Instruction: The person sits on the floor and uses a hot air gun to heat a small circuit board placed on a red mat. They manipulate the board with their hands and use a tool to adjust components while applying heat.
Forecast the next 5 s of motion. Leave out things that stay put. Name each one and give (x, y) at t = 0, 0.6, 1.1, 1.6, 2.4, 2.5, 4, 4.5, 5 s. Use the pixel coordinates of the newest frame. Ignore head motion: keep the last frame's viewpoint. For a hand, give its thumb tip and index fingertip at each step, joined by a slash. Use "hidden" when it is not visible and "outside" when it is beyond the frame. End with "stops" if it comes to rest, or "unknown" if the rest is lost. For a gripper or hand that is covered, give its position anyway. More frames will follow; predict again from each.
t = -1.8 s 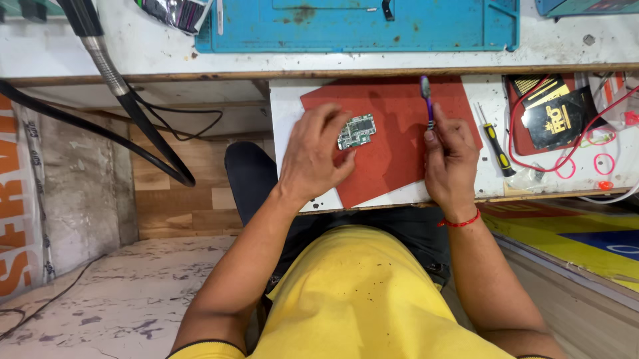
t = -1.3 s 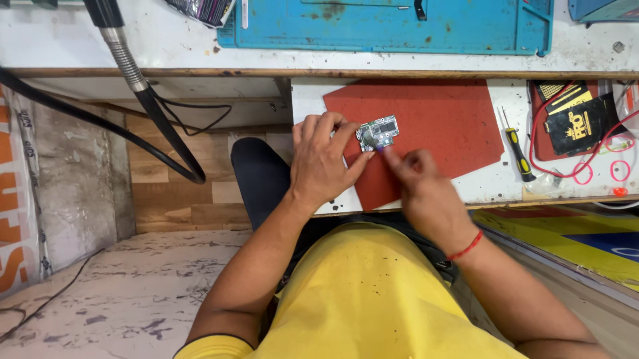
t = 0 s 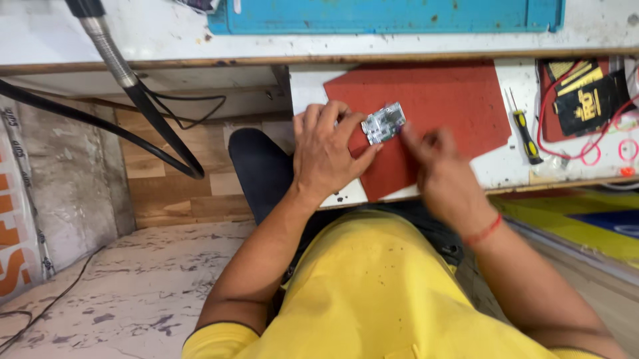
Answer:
purple toothbrush: (403, 130) (401, 128) (407, 126) (398, 120) (411, 114) (391, 130) (407, 105) (404, 107) (396, 138)
left hand: (376, 150)/(362, 121) (380, 143)/(364, 116) (380, 145)/(365, 116) (377, 149)/(362, 122) (379, 142)/(366, 115) (382, 141)/(367, 113) (383, 141)/(367, 114) (384, 142)/(367, 114) (384, 144)/(368, 101)
right hand: (428, 164)/(405, 128) (427, 157)/(403, 123) (431, 155)/(409, 122) (422, 154)/(403, 118) (429, 156)/(406, 120) (425, 162)/(397, 124) (433, 145)/(409, 110) (429, 149)/(401, 120) (427, 165)/(402, 130)

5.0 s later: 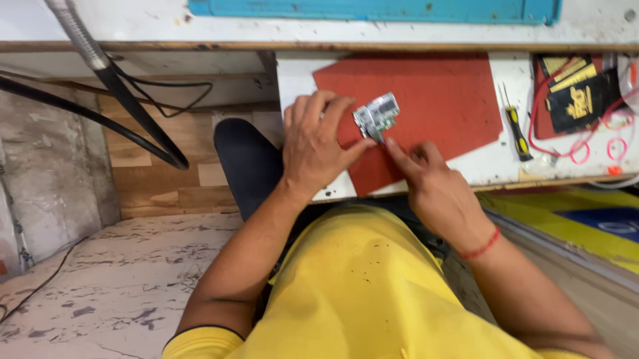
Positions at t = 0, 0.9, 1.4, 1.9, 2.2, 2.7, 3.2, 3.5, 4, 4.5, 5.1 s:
purple toothbrush: (381, 140) (373, 139) (380, 133) (387, 107) (426, 106) (510, 69) (387, 114) (439, 93) (393, 107) (396, 108) (392, 121)
small green circuit board: (376, 115) (377, 117) (375, 118) (375, 122) (385, 114) (385, 124) (376, 131) (377, 124) (380, 126) (378, 125) (379, 135)
left hand: (369, 146)/(353, 102) (369, 148)/(351, 101) (370, 145)/(353, 115) (369, 147)/(360, 112) (376, 139)/(361, 105) (376, 154)/(357, 123) (365, 158)/(354, 128) (367, 150)/(353, 120) (367, 151)/(357, 117) (369, 151)/(351, 122) (373, 155)/(353, 107)
right hand: (412, 167)/(388, 132) (409, 167)/(379, 133) (416, 156)/(390, 121) (408, 141)/(393, 104) (431, 118)/(432, 82) (514, 66)/(515, 36) (410, 145)/(394, 112) (437, 109)/(427, 71) (410, 127)/(393, 92) (416, 153)/(392, 115) (411, 151)/(398, 119)

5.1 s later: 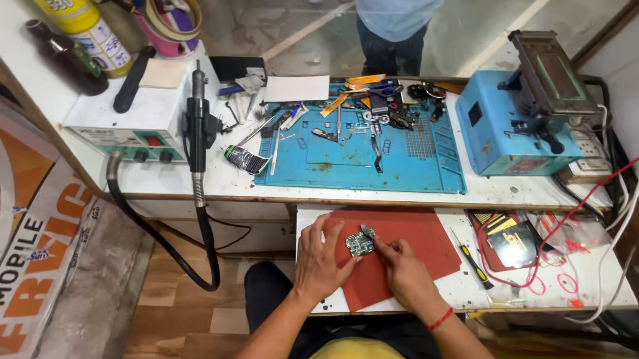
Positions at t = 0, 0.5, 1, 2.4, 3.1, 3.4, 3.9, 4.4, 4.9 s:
purple toothbrush: (372, 237) (374, 243) (373, 229) (381, 226) (380, 228) (362, 238) (364, 240) stops
small green circuit board: (360, 243) (364, 235) (359, 234) stops
right hand: (389, 259)/(377, 236) (395, 266)/(377, 238) (391, 260)/(372, 235) (400, 252)/(381, 228) (401, 257)/(379, 233) (390, 257)/(367, 240) (396, 252)/(368, 236) (399, 255)/(367, 235) (391, 260)/(368, 238)

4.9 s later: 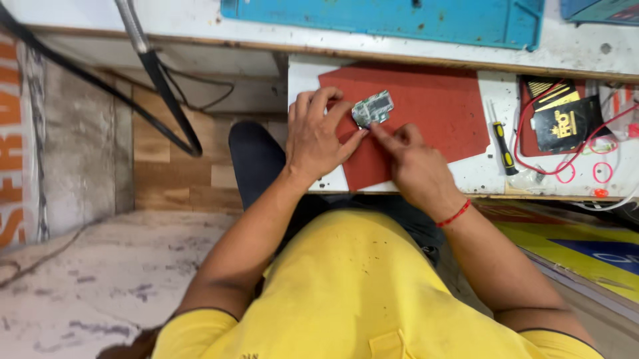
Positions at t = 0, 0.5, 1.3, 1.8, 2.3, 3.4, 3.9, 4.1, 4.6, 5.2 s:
purple toothbrush: (369, 125) (370, 126) (381, 109) (373, 118) (396, 138) (385, 111) (386, 106) (377, 126) (384, 122) (378, 123)
right hand: (405, 149)/(380, 120) (396, 153)/(375, 120) (401, 150)/(380, 118) (393, 148)/(380, 119) (405, 135)/(393, 110) (407, 142)/(390, 109) (407, 141)/(394, 108) (401, 154)/(382, 123) (409, 150)/(388, 119) (405, 154)/(380, 122)

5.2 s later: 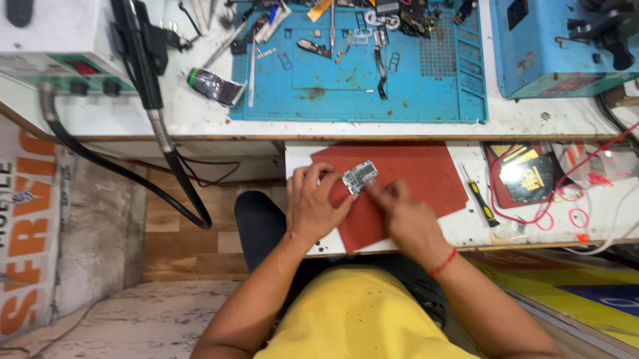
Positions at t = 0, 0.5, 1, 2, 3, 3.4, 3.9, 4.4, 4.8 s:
purple toothbrush: (367, 185) (359, 183) (365, 186) (374, 179) (367, 182) (364, 183) (372, 173) (377, 158) (364, 174)
right hand: (393, 210)/(369, 185) (390, 209)/(364, 184) (395, 218)/(370, 189) (402, 199)/(378, 177) (393, 199)/(372, 176) (397, 205)/(370, 183) (400, 197)/(376, 172) (400, 181)/(383, 156) (395, 199)/(370, 175)

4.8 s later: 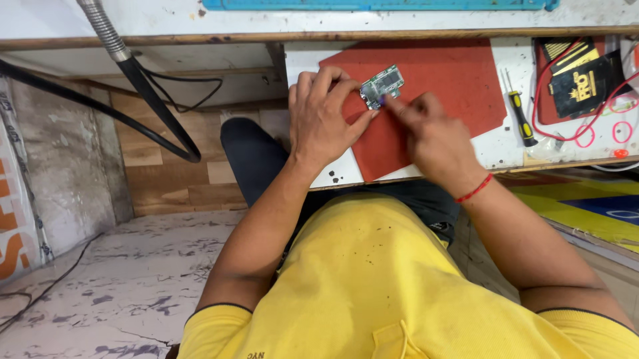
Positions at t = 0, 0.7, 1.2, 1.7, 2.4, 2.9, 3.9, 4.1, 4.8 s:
purple toothbrush: (382, 100) (378, 85) (400, 86) (387, 101) (392, 93) (391, 95) (383, 111) (390, 94) (385, 88)
small green circuit board: (381, 87) (381, 79) (381, 93) (381, 91) (378, 93) (373, 107) (379, 101) (376, 100) (366, 100)
left hand: (372, 118)/(357, 91) (371, 120)/(353, 79) (374, 122)/(360, 88) (371, 121)/(358, 88) (368, 123)/(354, 91) (363, 136)/(351, 106) (368, 130)/(355, 101) (369, 129)/(354, 102) (362, 125)/(342, 96)
right hand: (418, 131)/(389, 100) (417, 128)/(390, 93) (429, 120)/(406, 85) (419, 133)/(391, 104) (418, 131)/(396, 95) (415, 132)/(398, 98) (411, 138)/(385, 107) (416, 135)/(388, 103) (409, 129)/(382, 94)

